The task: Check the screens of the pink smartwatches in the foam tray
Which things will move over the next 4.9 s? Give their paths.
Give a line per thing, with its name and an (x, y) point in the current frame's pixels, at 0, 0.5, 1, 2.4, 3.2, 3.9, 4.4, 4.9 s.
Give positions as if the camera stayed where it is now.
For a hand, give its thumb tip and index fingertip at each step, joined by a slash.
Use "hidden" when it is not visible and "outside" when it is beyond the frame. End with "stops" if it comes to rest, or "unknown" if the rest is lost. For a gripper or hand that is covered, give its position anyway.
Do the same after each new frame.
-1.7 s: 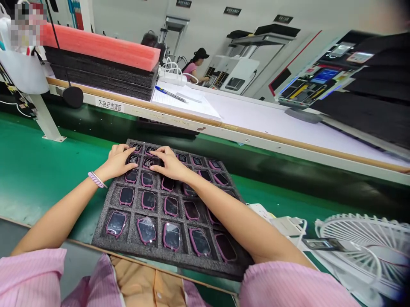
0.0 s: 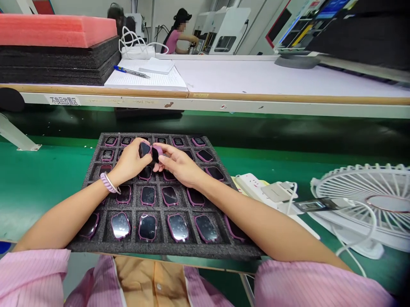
pink smartwatch: (156, 153) (161, 149) (162, 149) (164, 152) (166, 151) stops
right hand: (155, 158)/(150, 146) (165, 150)/(155, 140) (166, 154)/(158, 140) (169, 156)/(158, 143) (173, 152)/(160, 143) (171, 152)/(158, 143) (171, 151)/(165, 140) (167, 158)/(163, 144)

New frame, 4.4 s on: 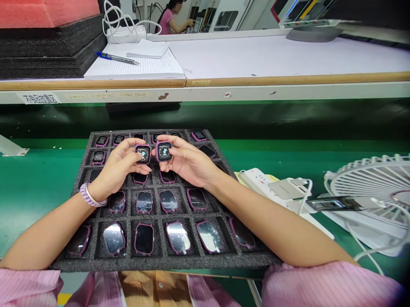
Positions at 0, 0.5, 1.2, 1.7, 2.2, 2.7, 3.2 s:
right hand: (166, 153)/(158, 140) (161, 161)/(157, 143) (161, 162)/(157, 144) (160, 164)/(157, 143) (159, 156)/(158, 146) (160, 161)/(157, 147) (161, 160)/(157, 146)

